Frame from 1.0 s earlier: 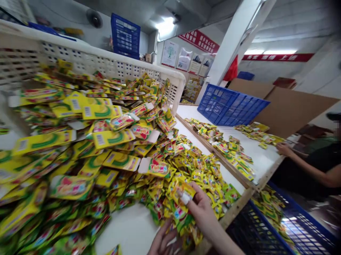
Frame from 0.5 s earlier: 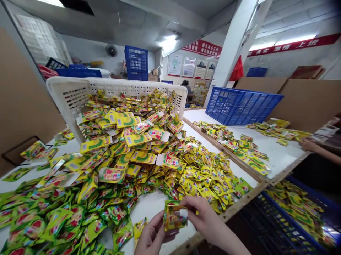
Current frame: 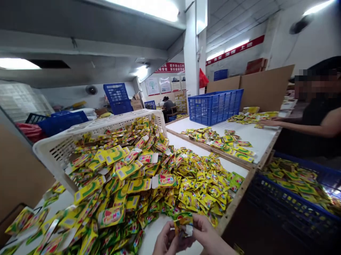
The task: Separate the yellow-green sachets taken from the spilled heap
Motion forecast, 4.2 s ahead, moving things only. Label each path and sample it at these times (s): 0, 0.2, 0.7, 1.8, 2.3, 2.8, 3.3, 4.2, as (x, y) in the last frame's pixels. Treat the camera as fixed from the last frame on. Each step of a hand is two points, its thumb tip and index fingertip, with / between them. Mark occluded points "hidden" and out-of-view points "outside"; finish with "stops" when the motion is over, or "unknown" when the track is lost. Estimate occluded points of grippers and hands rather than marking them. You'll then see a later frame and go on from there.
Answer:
bunch of yellow-green sachets: (183, 223) (198, 210) (179, 217) (173, 214) hidden hidden hidden hidden
small yellow carton: (164, 181) (164, 181) (162, 208) (169, 238) (188, 219) hidden hidden hidden
bunch of yellow-green sachets: hidden hidden hidden hidden hidden hidden (183, 177) (204, 178)
left hand: (180, 226)/(177, 218) (164, 192)/(163, 193) (164, 204)/(162, 203) (185, 234)/(183, 222) (197, 225)/(188, 197) (181, 166)/(182, 167) (177, 177)/(175, 175) (185, 166)/(184, 158)
right hand: (182, 225)/(177, 222) (194, 212)/(191, 213) (180, 217)/(174, 211) (186, 212)/(173, 212) (198, 210)/(193, 217) (192, 170)/(191, 168) (189, 175)/(191, 180) (204, 177)/(204, 178)

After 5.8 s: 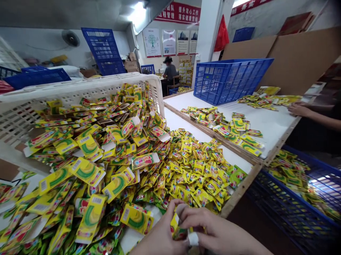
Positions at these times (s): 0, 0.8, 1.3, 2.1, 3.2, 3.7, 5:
bunch of yellow-green sachets: hidden (179, 169) (165, 189) (189, 179) (189, 205) hidden hidden
small yellow carton: (145, 161) (145, 161) (145, 161) (146, 165) (184, 200) hidden hidden
pile of yellow sachets: (197, 174) (197, 174) (197, 174) (197, 174) (197, 174) (195, 176) (192, 181)
left hand: (189, 246)/(188, 207) (176, 169)/(178, 171) (162, 191)/(163, 185) (149, 170)/(149, 164) (195, 220)/(188, 180) (178, 188)/(179, 175) (184, 216)/(179, 195)
right hand: (189, 235)/(179, 246) (192, 162)/(192, 162) (174, 186)/(166, 179) (188, 179)/(187, 176) (194, 214)/(189, 220) (207, 149)/(209, 144) (171, 142)/(170, 140)

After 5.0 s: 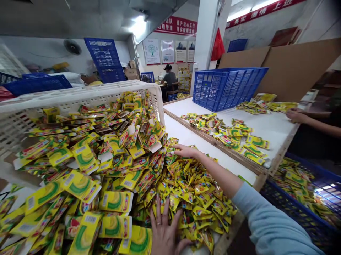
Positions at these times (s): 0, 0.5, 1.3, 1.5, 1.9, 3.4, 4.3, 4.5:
pile of yellow sachets: (194, 195) (187, 210) (179, 212) stops
bunch of yellow-green sachets: hidden hidden (164, 236) (162, 243) (172, 233) outside hidden hidden
small yellow carton: hidden hidden (124, 254) (124, 254) outside outside hidden hidden
bunch of yellow-green sachets: hidden hidden hidden hidden hidden hidden (162, 235) (153, 241)
left hand: (187, 235)/(181, 211) (160, 250)/(165, 239) (150, 244)/(159, 233) (153, 254)/outside outside/(134, 225) outside (138, 241)/(137, 234) outside/(145, 236)
right hand: (171, 151)/(171, 149) (184, 191)/(175, 185) (171, 232)/(174, 243) (170, 238)/(173, 249) (169, 239)/(170, 236) outside (165, 219)/(173, 220) (150, 241)/(162, 240)

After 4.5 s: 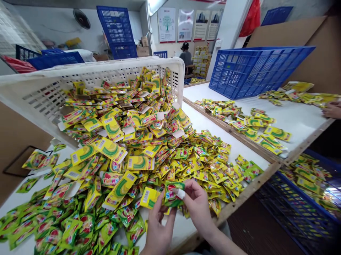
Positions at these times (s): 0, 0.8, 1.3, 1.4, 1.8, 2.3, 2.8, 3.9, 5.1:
bunch of yellow-green sachets: (174, 194) (193, 190) (178, 203) (178, 217) (184, 228) hidden hidden hidden hidden
small yellow carton: (152, 199) (161, 201) (168, 221) (171, 224) (183, 235) (226, 152) hidden hidden hidden
bunch of yellow-green sachets: hidden hidden hidden hidden hidden hidden (184, 204) (193, 190) (199, 209)
small yellow carton: (141, 163) (141, 163) (141, 163) (141, 163) (141, 163) (141, 163) (141, 163) (143, 166) (197, 210)
left hand: (175, 209)/(166, 192) (152, 207)/(161, 187) (186, 235)/(177, 226) unknown
right hand: (174, 192)/(182, 194) (195, 190)/(188, 185) (182, 206)/(169, 209) (190, 212)/(174, 221) (197, 224)/(188, 235) (228, 165)/(225, 162) (188, 195)/(185, 195) (193, 189)/(194, 181) (215, 198)/(209, 202)

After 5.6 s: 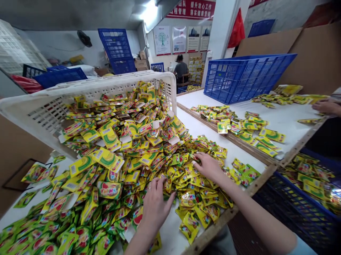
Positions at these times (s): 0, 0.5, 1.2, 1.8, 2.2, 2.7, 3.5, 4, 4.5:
bunch of yellow-green sachets: hidden (182, 195) (177, 211) (177, 203) (195, 187) (179, 228) hidden hidden hidden
small yellow carton: (136, 219) (136, 219) (136, 219) (155, 190) (162, 216) (171, 239) (231, 126) hidden hidden
bunch of yellow-green sachets: hidden hidden hidden hidden hidden hidden hidden (163, 218) (170, 212)
left hand: (171, 191)/(167, 179) (158, 184)/(159, 187) (170, 222)/(167, 212) (157, 214)/(132, 187) (173, 211)/(170, 204) (186, 248)/(187, 213) (160, 198)/(157, 201) (157, 226)/(156, 220) (167, 212)/(163, 210)
right hand: (195, 161)/(194, 155) (188, 188)/(185, 189) (177, 213)/(177, 210) (175, 202)/(174, 206) (194, 190)/(194, 187) (195, 230)/(175, 228) (183, 183)/(174, 175) (174, 209)/(171, 214) (174, 218)/(172, 198)

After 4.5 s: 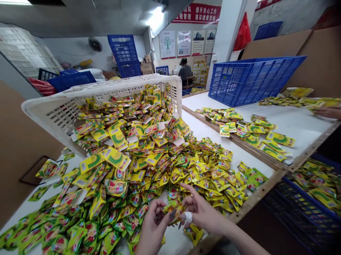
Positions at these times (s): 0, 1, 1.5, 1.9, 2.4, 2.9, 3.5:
bunch of yellow-green sachets: (176, 211) (188, 206) (173, 205) (180, 211) (186, 220) hidden hidden
small yellow carton: hidden (151, 199) (171, 230) (174, 234) (180, 236) (185, 237) hidden
left hand: (173, 210)/(168, 209) (157, 211)/(161, 202) (184, 231)/(184, 240) (187, 233)/(189, 249) outside/(200, 235) outside/(202, 233) (173, 202)/(173, 193)
right hand: (180, 216)/(178, 197) (191, 199)/(193, 204) (183, 198)/(175, 195) (183, 213)/(182, 209) (190, 223)/(184, 227) (197, 246)/outside (208, 170)/(201, 161)

